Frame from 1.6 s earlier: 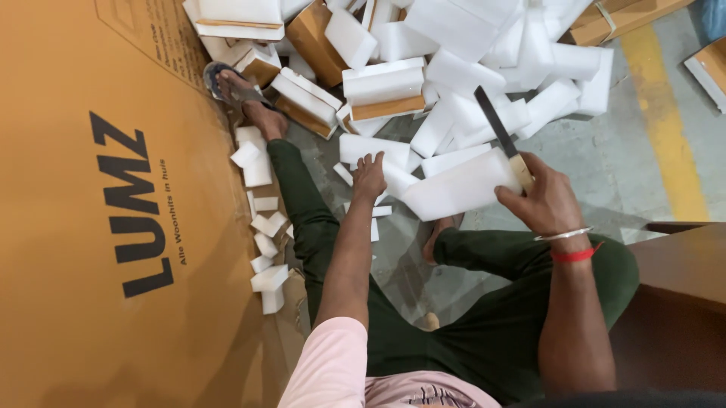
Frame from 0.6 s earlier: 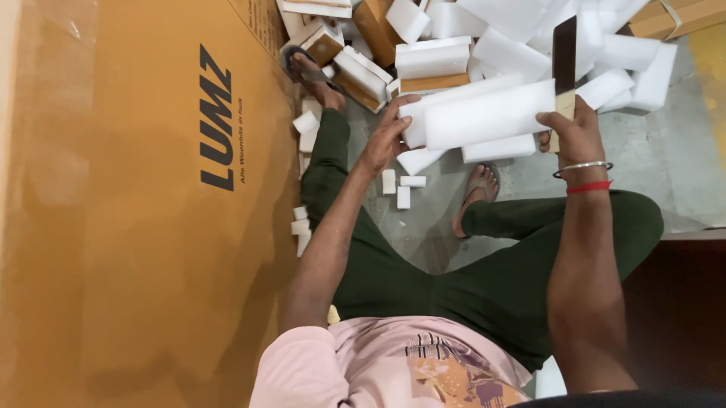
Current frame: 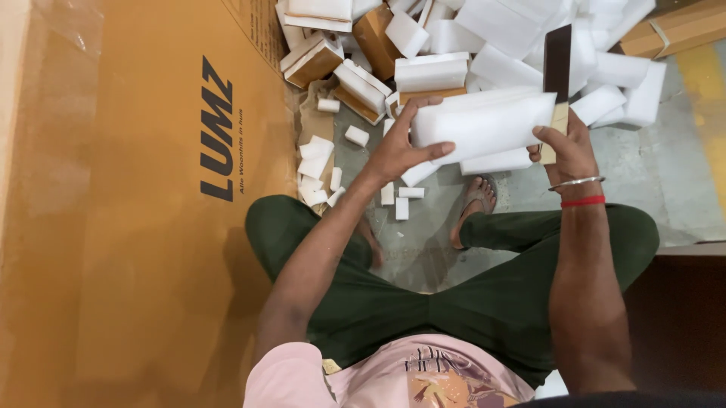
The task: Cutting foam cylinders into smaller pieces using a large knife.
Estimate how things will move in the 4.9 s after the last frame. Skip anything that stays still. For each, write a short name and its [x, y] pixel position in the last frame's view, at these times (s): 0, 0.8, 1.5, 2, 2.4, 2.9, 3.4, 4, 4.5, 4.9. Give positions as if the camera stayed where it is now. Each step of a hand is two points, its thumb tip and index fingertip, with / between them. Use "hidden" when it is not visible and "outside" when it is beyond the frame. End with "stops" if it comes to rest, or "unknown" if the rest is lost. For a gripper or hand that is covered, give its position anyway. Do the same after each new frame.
large knife with pale handle: [556, 88] [565, 79] [566, 85] [515, 153] [519, 96] [482, 94] [419, 119] [401, 139] [399, 142] [397, 131]
white foam block: [482, 130] [479, 121] [471, 123] [479, 120] [459, 148] [437, 148] [367, 137] [372, 137] stops
white foam block: [471, 102] [470, 93] [460, 97] [471, 95] [443, 101] [412, 108] [384, 115] stops
left hand: [447, 143]/[439, 100] [436, 155]/[428, 111] [427, 163]/[418, 119] [432, 157]/[423, 116] [440, 175]/[420, 122] [440, 178]/[422, 126] [363, 159]/[354, 115] [363, 158]/[357, 121] stops
right hand: [539, 128]/[539, 106] [529, 124]/[540, 104] [520, 125]/[542, 101] [525, 121]/[524, 105] [472, 148]/[511, 112] [446, 157]/[475, 113] [431, 159]/[432, 137] [412, 177]/[415, 161] [411, 183]/[415, 161] [410, 179]/[416, 168]

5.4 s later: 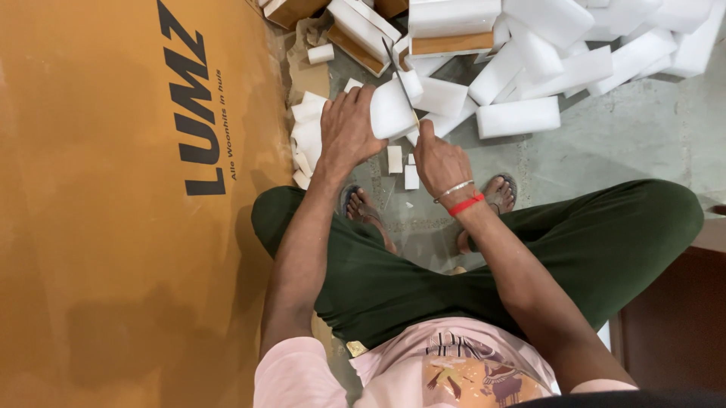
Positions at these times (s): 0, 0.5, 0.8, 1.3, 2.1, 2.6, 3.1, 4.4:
large knife with pale handle: [405, 93] [410, 107] [405, 120] [388, 93] [377, 157] [488, 93] [463, 128] hidden
white foam block: [388, 113] [386, 113] [378, 108] [364, 105] [300, 90] [385, 125] [425, 171] [411, 161]
left hand: [383, 136]/[374, 92] [379, 136]/[373, 90] [374, 136]/[364, 86] [364, 131]/[350, 83] [324, 108]/[284, 60] [391, 156]/[368, 83] [423, 186]/[435, 129] [409, 173]/[409, 145]
right hand: [419, 142]/[427, 132] [420, 146]/[427, 133] [421, 160]/[427, 152] [404, 130]/[409, 115] [391, 176]/[393, 159] [467, 148]/[469, 131] [455, 177]/[470, 142] [492, 192]/[497, 187]

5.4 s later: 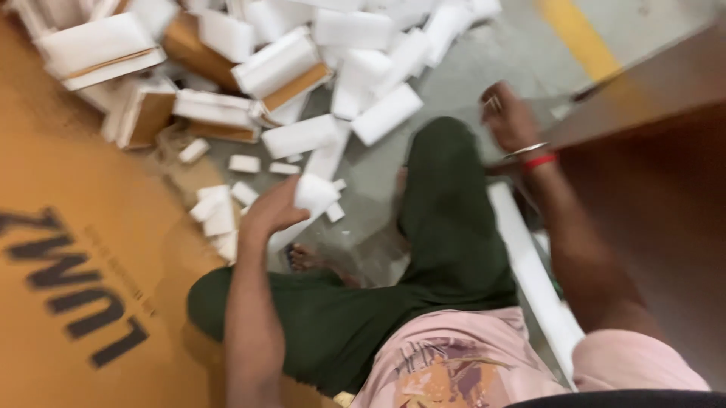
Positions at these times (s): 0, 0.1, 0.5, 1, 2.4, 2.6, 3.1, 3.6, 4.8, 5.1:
large knife with pale handle: hidden hidden [496, 235] [492, 253] [514, 266] [509, 258] [503, 241] [504, 238] [523, 250] [526, 248]
white foam block: [309, 202] [307, 210] [299, 218] [291, 212] [293, 214] [297, 215] [299, 214] [301, 219] [306, 211] [302, 209]
long white foam strip: hidden hidden [674, 306] [674, 306] [674, 306] [674, 306] [674, 306] [674, 306] [646, 281] [645, 265]
long white foam strip: [535, 278] [535, 278] [562, 311] [562, 327] [551, 294] stops
left hand: [307, 214]/[300, 184] [309, 220]/[301, 186] [301, 226]/[293, 189] [299, 217]/[288, 192] [301, 218]/[289, 197] [305, 217]/[292, 196] [307, 216]/[296, 192] [305, 223]/[295, 200] [314, 216]/[299, 195] [308, 217]/[290, 199]
right hand: [485, 110]/[486, 103] [483, 155]/[484, 152] [492, 257]/[507, 245] [479, 273]/[501, 262] [513, 284]/[510, 284] [509, 272]/[506, 274] [501, 256]/[500, 253] [500, 255]/[502, 253] [536, 275]/[531, 262] [535, 271]/[527, 258]

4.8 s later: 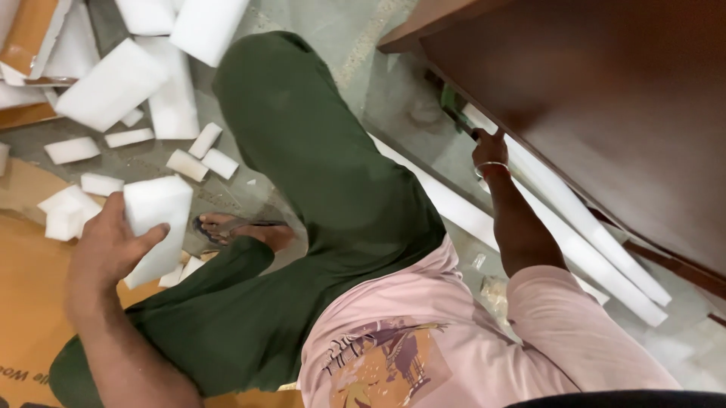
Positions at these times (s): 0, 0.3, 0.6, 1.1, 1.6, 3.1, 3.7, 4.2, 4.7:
large knife with pale handle: [462, 122] [463, 120] [455, 146] [464, 151] [460, 129] hidden hidden hidden outside
white foam block: [157, 224] [153, 220] [152, 220] [146, 213] [146, 215] [100, 217] [87, 206] [48, 208] [130, 249]
long white foam strip: [567, 204] [562, 198] [549, 197] [541, 189] [547, 197] outside outside outside outside
left hand: [166, 229]/[137, 206] [164, 228]/[130, 214] [163, 226]/[123, 222] [155, 223]/[121, 206] [156, 224]/[120, 193] [111, 238]/[65, 203] [107, 228]/[45, 183] [73, 232]/[7, 182] [136, 265]/[98, 192]
right hand: [480, 147]/[472, 133] [477, 143]/[467, 131] [476, 169]/[464, 150] [480, 171]/[480, 158] [457, 157]/[474, 125] unknown

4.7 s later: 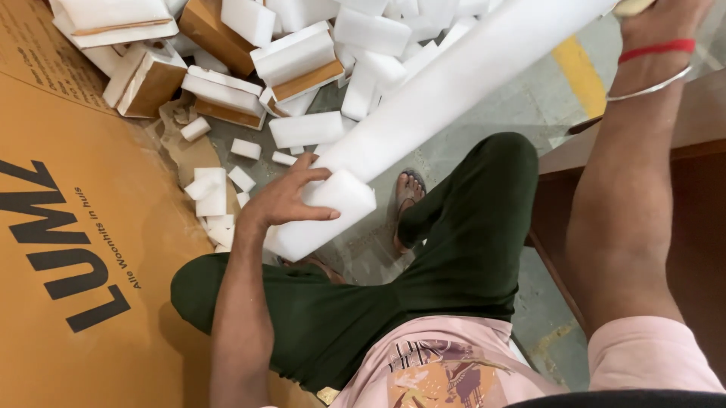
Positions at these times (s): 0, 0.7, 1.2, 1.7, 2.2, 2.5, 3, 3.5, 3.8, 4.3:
large knife with pale handle: [631, 7] [373, 160] [379, 158] [428, 125] [436, 118] [420, 127] [409, 135] [408, 133] [408, 134] [404, 139]
white foam block: [327, 213] [328, 218] [342, 216] [371, 166] [375, 158] [365, 169] [348, 182] stops
long white foam strip: [465, 79] [438, 106] [451, 110] [438, 99] [425, 99] [434, 95] [427, 101] stops
left hand: [334, 221]/[331, 178] [350, 209]/[343, 178] [307, 236]/[298, 197] [286, 210]/[279, 174] [275, 195]/[256, 168] [298, 215]/[284, 177] [302, 215]/[295, 178] stops
right hand: outside [367, 201]/[373, 181] [369, 195]/[373, 177] [400, 150]/[409, 136] [407, 141]/[413, 124] [395, 151]/[399, 135] [379, 164]/[382, 148] stops

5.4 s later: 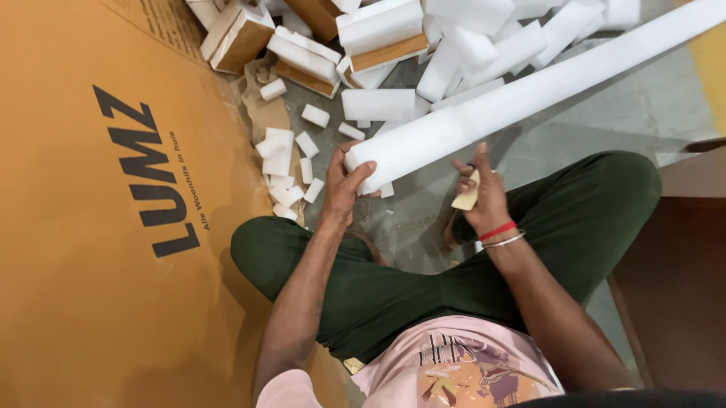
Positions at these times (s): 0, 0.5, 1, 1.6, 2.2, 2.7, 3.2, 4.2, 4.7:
large knife with pale handle: [467, 193] [450, 185] [453, 187] [526, 195] [522, 219] [541, 208] [464, 168] [399, 161] [395, 147]
white foam block: [411, 151] [416, 158] [418, 166] [438, 174] [468, 177] [399, 252] [349, 129] [340, 109] [341, 111]
long white foam strip: [567, 77] [552, 92] [554, 94] [577, 98] [564, 75] [562, 43] outside outside outside
left hand: [371, 165]/[362, 144] [380, 177]/[368, 150] [393, 166]/[370, 151] [423, 175]/[416, 158] [445, 184]/[447, 170] [377, 286]/[398, 213] [348, 173]/[344, 142] [350, 136]/[340, 121] [352, 138]/[342, 124]
right hand: [486, 147]/[477, 160] [463, 146]/[453, 152] [459, 151]/[457, 158] [519, 184]/[515, 177] [519, 249]/[520, 230] [527, 235]/[529, 221] [462, 202]/[457, 179] [426, 233]/[429, 190] [423, 216]/[426, 177]

